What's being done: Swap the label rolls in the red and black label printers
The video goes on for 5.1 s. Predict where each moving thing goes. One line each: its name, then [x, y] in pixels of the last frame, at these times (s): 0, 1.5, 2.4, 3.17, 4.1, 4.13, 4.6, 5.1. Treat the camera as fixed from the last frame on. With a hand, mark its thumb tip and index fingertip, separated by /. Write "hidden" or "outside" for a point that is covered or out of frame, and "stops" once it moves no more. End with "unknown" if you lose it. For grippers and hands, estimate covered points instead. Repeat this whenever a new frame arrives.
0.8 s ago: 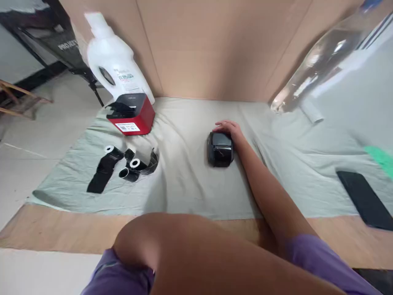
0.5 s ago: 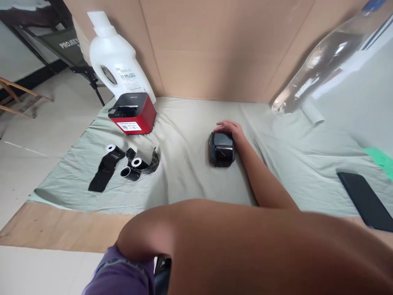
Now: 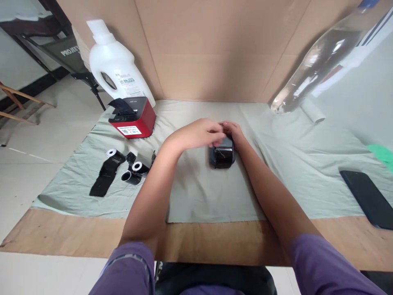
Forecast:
left hand: [220, 141]/[217, 149] [209, 148]/[208, 149] [212, 148]/[207, 147] [211, 143]/[210, 143] [211, 128]/[214, 137] [211, 128]/[213, 137] [205, 136]/[208, 133] [208, 151]/[211, 149]
right hand: [221, 121]/[217, 126] [234, 111]/[220, 123] [234, 113]/[224, 122] [241, 110]/[226, 122] unknown

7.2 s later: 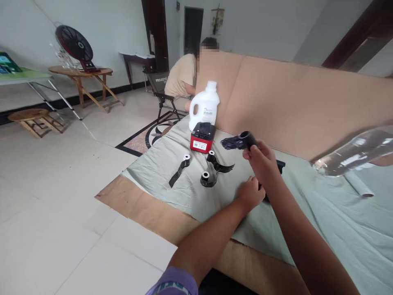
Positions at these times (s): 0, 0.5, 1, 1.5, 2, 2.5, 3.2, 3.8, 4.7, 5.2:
black label printer: hidden [272, 189] [272, 189] [272, 189] [271, 188] [269, 186] [270, 187] [265, 187] stops
thin black label roll: [246, 140] [270, 169] [276, 178] [280, 182] [271, 181] [275, 185] hidden hidden hidden hidden
right hand: [251, 146]/[248, 146] [279, 162]/[282, 176] [277, 179]/[275, 178] [281, 179]/[272, 174] [274, 181]/[265, 176] [283, 168]/[282, 160] [284, 179]/[280, 173] [276, 184]/[272, 178] [281, 183]/[278, 180] [280, 185]/[274, 180]

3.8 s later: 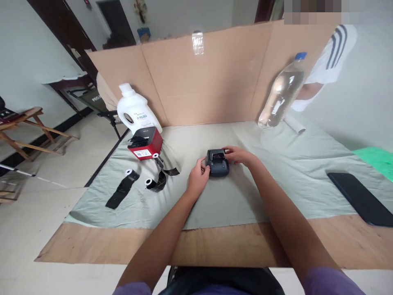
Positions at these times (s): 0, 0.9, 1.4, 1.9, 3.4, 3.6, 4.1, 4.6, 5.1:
black label printer: [217, 163] [217, 163] [218, 164] [218, 165] [268, 133] [282, 136] stops
black label roll with white core: [157, 159] [157, 159] [157, 159] [157, 159] [157, 159] [157, 159] [157, 159] [156, 162] [130, 181]
left hand: [208, 167]/[207, 159] [208, 166]/[210, 160] [208, 166]/[207, 156] [208, 166]/[208, 158] [271, 139]/[265, 136] [285, 141]/[280, 138] [249, 154]/[247, 147] [153, 161]/[159, 154] [131, 181]/[130, 187]
right hand: [221, 158]/[220, 152] [228, 153]/[227, 151] [225, 156]/[223, 153] [223, 158]/[222, 155] [265, 145]/[276, 127] [279, 145]/[293, 132] [274, 144]/[298, 134] [273, 149]/[302, 140] [277, 150]/[293, 142]

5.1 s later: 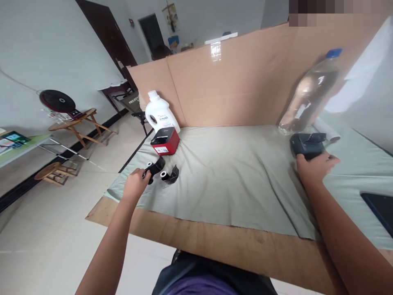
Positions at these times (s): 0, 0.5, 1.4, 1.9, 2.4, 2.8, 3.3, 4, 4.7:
red label printer: [165, 141] [165, 141] [164, 142] [177, 144] [223, 154] [224, 157] stops
black label roll with white core: [149, 172] [148, 177] [146, 185] stops
left hand: [149, 172]/[148, 177] [164, 182]/[169, 171] [150, 138]/[154, 137] [167, 144]/[171, 137] [217, 164]/[209, 148] [219, 164]/[210, 148] [215, 163]/[211, 152] [213, 160]/[212, 160] [209, 156]/[211, 163]
right hand: [297, 159]/[318, 151] [300, 159]/[321, 151] [179, 156]/[184, 138] [174, 155]/[186, 133] [220, 172]/[237, 150] stops

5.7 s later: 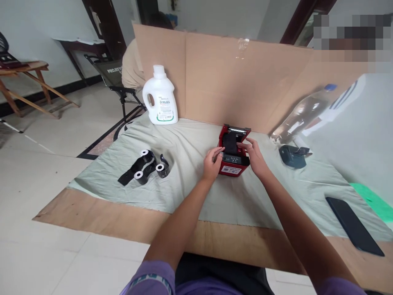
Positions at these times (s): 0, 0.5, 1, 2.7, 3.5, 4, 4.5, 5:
black label roll with white core and long tail: [146, 157] [146, 157] [146, 157] [146, 157] [177, 140] [240, 143] [239, 139] [237, 138]
small black label roll: [230, 145] hidden hidden [160, 140] [158, 136] stops
left hand: [221, 153]/[223, 149] [221, 154]/[228, 150] [218, 155]/[227, 152] [197, 139]/[199, 143] unknown
right hand: [249, 144]/[243, 140] [232, 143]/[229, 145] [225, 154]/[228, 152] [150, 134]/[150, 129] [177, 133]/[179, 125] [244, 142]/[236, 134] [242, 138]/[239, 132] [244, 135]/[240, 130]

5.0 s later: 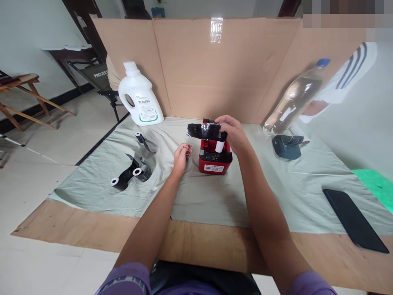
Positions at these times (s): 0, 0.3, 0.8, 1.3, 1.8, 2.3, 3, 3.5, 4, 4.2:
black label roll with white core and long tail: [213, 133] [212, 130] [199, 136] [193, 146] [186, 152] stops
left hand: [188, 145]/[191, 147] [197, 150]/[196, 147] [199, 153]/[197, 147] [202, 159]/[186, 144] [200, 155]/[186, 139] unknown
right hand: [220, 129]/[217, 123] [218, 125]/[217, 120] [204, 132]/[203, 127] [193, 141]/[191, 129] [189, 149]/[184, 138] [189, 153]/[184, 145] stops

